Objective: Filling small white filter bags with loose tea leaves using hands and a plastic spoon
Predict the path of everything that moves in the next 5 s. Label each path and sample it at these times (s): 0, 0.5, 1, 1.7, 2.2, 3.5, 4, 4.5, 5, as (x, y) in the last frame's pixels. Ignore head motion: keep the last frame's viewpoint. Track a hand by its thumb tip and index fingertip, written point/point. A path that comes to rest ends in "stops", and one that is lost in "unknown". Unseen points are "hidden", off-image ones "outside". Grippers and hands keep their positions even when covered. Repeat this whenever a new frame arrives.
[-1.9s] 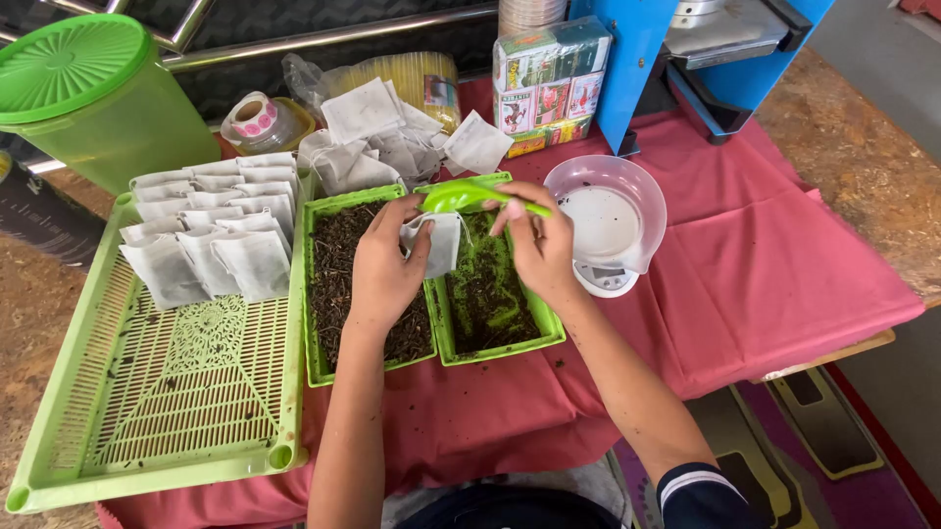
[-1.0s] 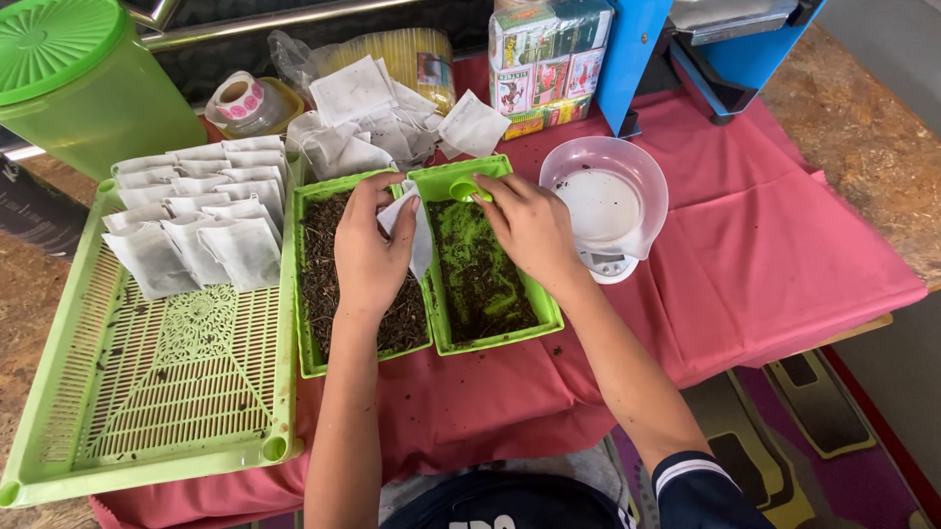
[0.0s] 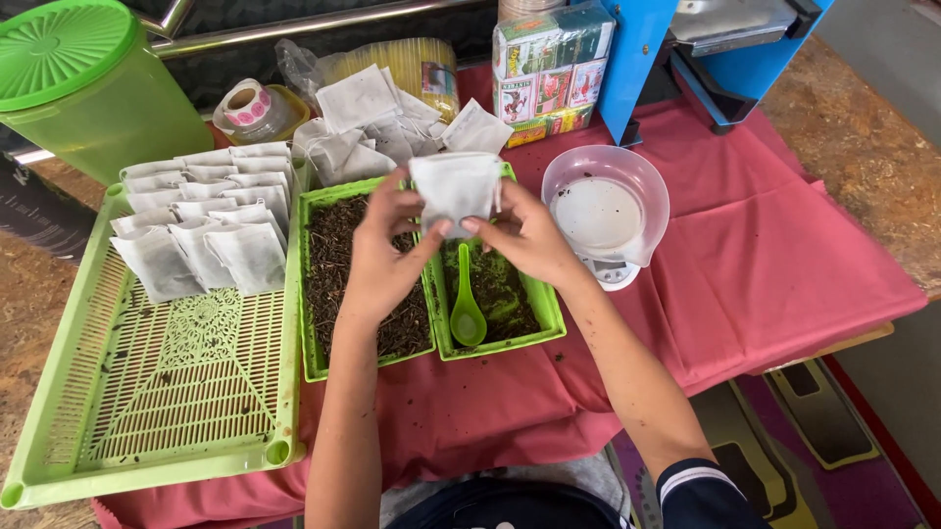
white filter bag: (456, 191) (443, 189) (457, 226) (445, 196) (260, 162) (236, 165) (233, 166) (240, 164) (252, 165)
green plastic spoon: hidden hidden (369, 231) (369, 231) (369, 231) hidden (336, 225) hidden hidden
left hand: (444, 224)/(411, 167) (447, 223)/(437, 206) (438, 234)/(443, 199) (451, 229)/(437, 213) (278, 191)/(266, 204) (257, 193)/(245, 216) (256, 191)/(241, 224) (259, 195)/(250, 212) (267, 197)/(256, 200)
right hand: (468, 225)/(466, 195) (472, 222)/(461, 200) (478, 227)/(470, 199) (477, 217)/(474, 204) (454, 240)/(440, 225) (353, 286)/(337, 268) (346, 285)/(326, 270) (343, 255)/(329, 240) (333, 193)/(329, 180)

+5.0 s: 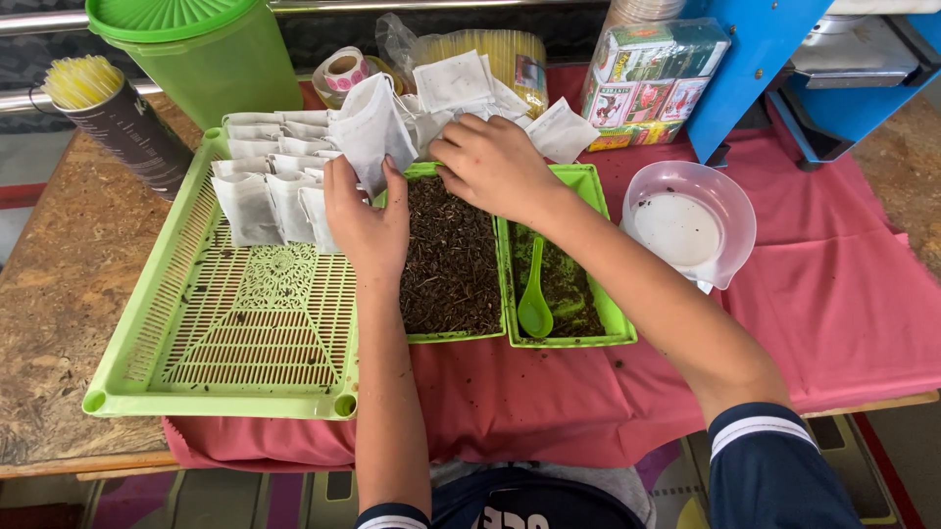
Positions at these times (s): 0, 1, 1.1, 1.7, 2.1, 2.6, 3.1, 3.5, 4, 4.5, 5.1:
white filter bag: (372, 131) (372, 130) (372, 129) (368, 130) (385, 136) (393, 138) (394, 138) (393, 138) (395, 138) (395, 146) (403, 163)
green plastic spoon: hidden (449, 207) (447, 209) (440, 212) (446, 210) (453, 184) (457, 185) (454, 189) stops
left hand: (380, 163)/(367, 165) (382, 161)/(367, 173) (382, 161)/(366, 169) (379, 162)/(362, 158) (382, 164)/(345, 130) (387, 171)/(370, 141) (384, 171)/(369, 143) (385, 171)/(370, 144) (385, 170)/(371, 145) (385, 175)/(375, 148) (380, 188)/(371, 156)
right hand: (438, 169)/(436, 156) (455, 175)/(444, 166) (456, 178)/(441, 143) (451, 186)/(442, 171) (457, 186)/(445, 174) (474, 175)/(467, 169) (469, 159)/(462, 158) (467, 169)/(457, 171) (461, 181)/(453, 181) (458, 186)/(449, 188) (463, 179)/(457, 181)

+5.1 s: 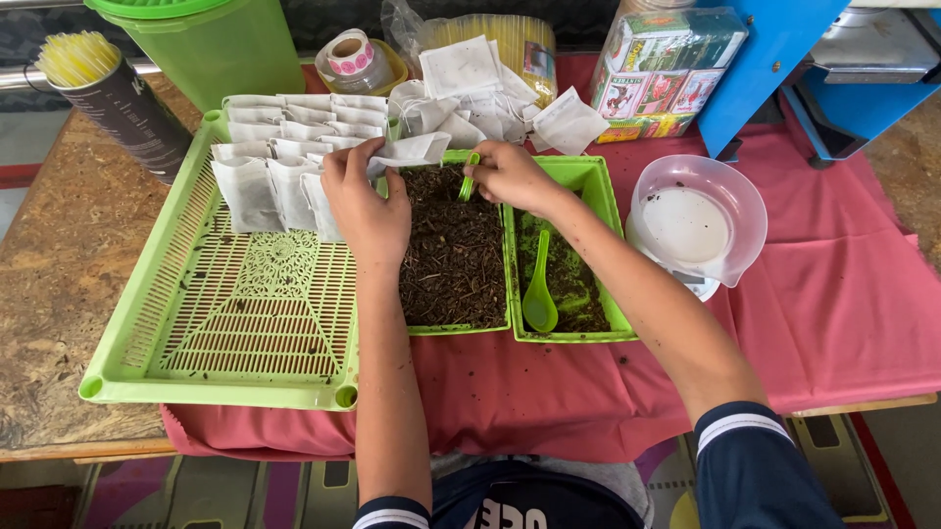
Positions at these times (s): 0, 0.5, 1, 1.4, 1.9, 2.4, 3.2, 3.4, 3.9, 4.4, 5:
white filter bag: (412, 151) (411, 154) (412, 160) (412, 161) (414, 150) (430, 169) (554, 202) (551, 212) (545, 215) stops
green plastic spoon: (468, 184) (466, 175) (486, 159) (493, 133) (496, 119) (506, 121) (603, 172) (599, 186) (598, 193) (607, 182) (606, 185)
left hand: (387, 176)/(379, 143) (384, 176)/(378, 145) (385, 177)/(381, 145) (390, 178)/(388, 146) (396, 167)/(390, 138) (430, 183)/(433, 143) (565, 220)/(552, 187) (562, 224)/(551, 191) (562, 231)/(545, 187) (557, 229)/(545, 182) (557, 222)/(548, 170)
right hand: (472, 170)/(466, 171) (478, 152)/(473, 154) (506, 129)/(502, 128) (516, 102)/(516, 102) (515, 90)/(517, 95) (522, 97)/(523, 100) (623, 151)/(618, 149) (617, 166)/(613, 164) (599, 193)/(600, 177) (624, 173)/(625, 160) (619, 185)/(619, 169)

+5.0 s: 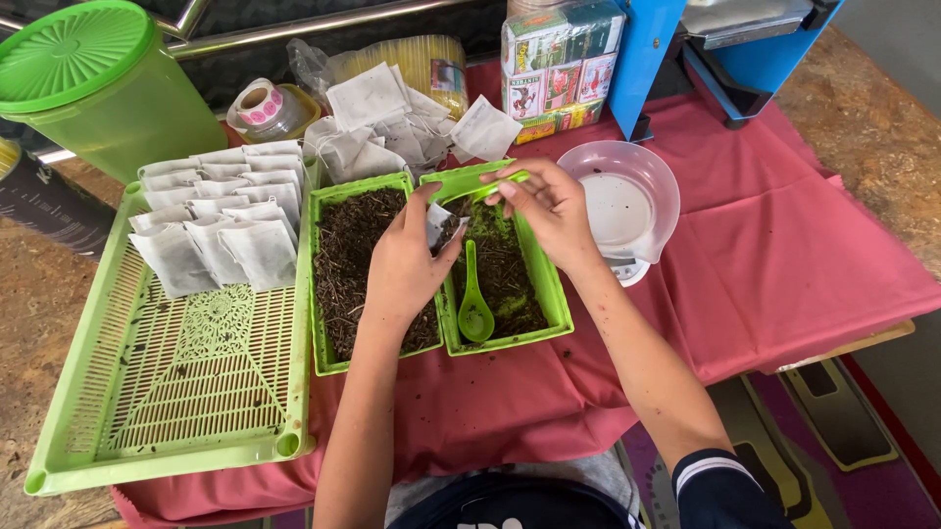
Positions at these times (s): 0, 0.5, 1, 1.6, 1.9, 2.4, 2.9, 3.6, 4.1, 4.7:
white filter bag: (443, 226) (440, 226) (446, 227) (433, 218) (442, 226) (442, 226) (410, 206) (408, 213) (445, 215) (449, 230)
green plastic spoon: (479, 191) (475, 183) (485, 171) (505, 182) (495, 182) (492, 191) (458, 192) (386, 229) stops
left hand: (459, 232)/(436, 184) (476, 232)/(431, 164) (437, 227)/(434, 177) (417, 209)/(408, 180) (431, 210)/(420, 211) (426, 214)/(425, 208) (383, 198)/(387, 196) (372, 200)/(373, 195) (436, 213)/(434, 210) (447, 218)/(445, 216)
right hand: (504, 186)/(499, 172) (512, 186)/(512, 170) (530, 171)/(532, 157) (545, 158)/(547, 151) (526, 168)/(526, 159) (517, 175)/(514, 166) (483, 182)/(492, 182) (440, 242)/(432, 196) (467, 232)/(460, 203) (466, 219)/(461, 202)

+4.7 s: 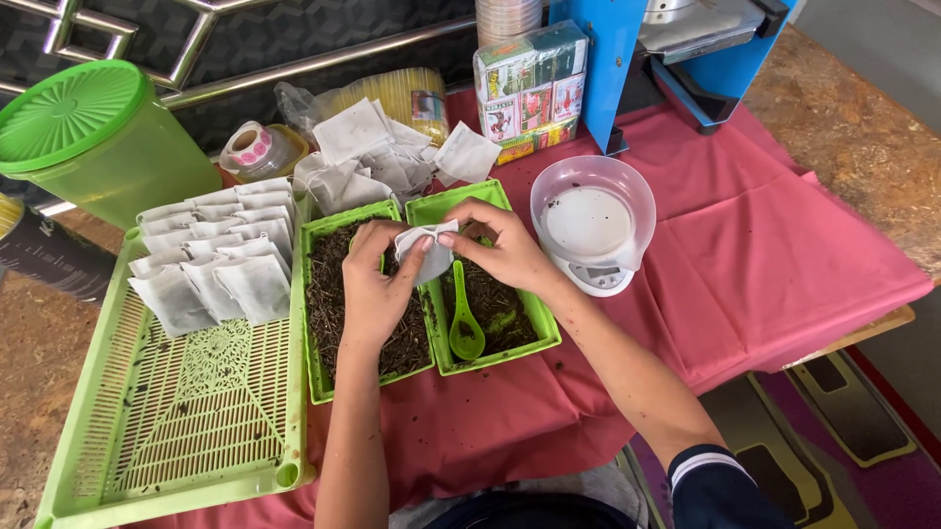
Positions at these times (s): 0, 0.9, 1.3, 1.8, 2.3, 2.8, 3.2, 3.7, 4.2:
white filter bag: (426, 250) (432, 252) (421, 261) (419, 275) (418, 269) (424, 261) (432, 251) (434, 240) (446, 239)
left hand: (423, 238)/(421, 237) (416, 237)/(424, 240) (422, 241)/(419, 246) (420, 268)/(409, 265) (416, 256)/(411, 261) (421, 250)/(418, 252) (424, 250)/(422, 247) (440, 259)/(416, 239) (447, 269)/(428, 243)
right hand: (444, 238)/(438, 222) (448, 228)/(438, 223) (438, 247)/(434, 238) (433, 253)/(428, 247) (431, 256)/(424, 245) (437, 249)/(438, 247) (439, 245)/(441, 240) (447, 231)/(445, 220) (459, 223)/(451, 218)

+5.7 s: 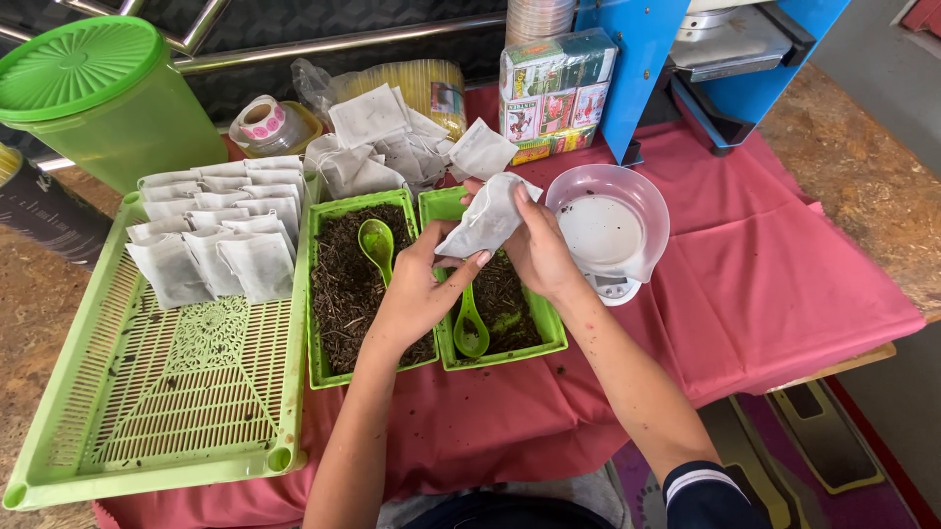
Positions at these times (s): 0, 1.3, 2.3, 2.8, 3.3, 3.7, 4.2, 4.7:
white filter bag: (487, 216) (467, 213) (469, 208) (469, 207) (474, 211) (493, 221) stops
left hand: (481, 256)/(470, 235) (467, 245)/(456, 231) (464, 244)/(455, 228) (463, 244)/(454, 228) (467, 247)/(460, 231) (482, 258)/(476, 238) stops
right hand: (518, 183)/(478, 190) (489, 212)/(494, 216) (504, 200)/(500, 197) (504, 204)/(495, 198) (507, 204)/(492, 189) (503, 207)/(488, 188) (487, 227)/(482, 207) (498, 207)/(476, 195)

